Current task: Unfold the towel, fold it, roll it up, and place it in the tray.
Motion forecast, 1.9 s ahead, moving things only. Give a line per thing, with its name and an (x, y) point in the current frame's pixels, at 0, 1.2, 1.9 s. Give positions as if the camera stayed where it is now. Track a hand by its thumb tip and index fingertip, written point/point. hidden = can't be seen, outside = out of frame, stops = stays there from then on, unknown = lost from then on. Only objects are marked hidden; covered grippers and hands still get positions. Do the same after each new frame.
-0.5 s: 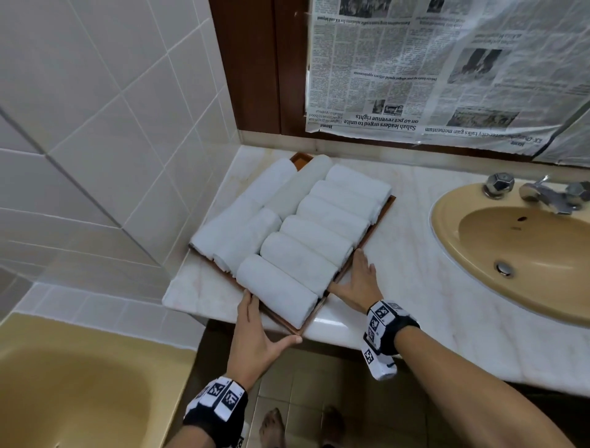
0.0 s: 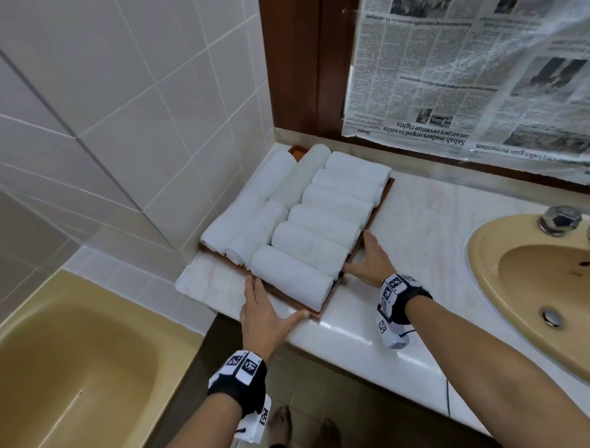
wooden tray of rolled white towels: (301, 224) (296, 204) (295, 202)
left hand: (310, 308)/(255, 274) (302, 278)/(253, 257) (299, 274)/(250, 258)
right hand: (335, 262)/(365, 231) (319, 293)/(348, 248) (322, 286)/(348, 244)

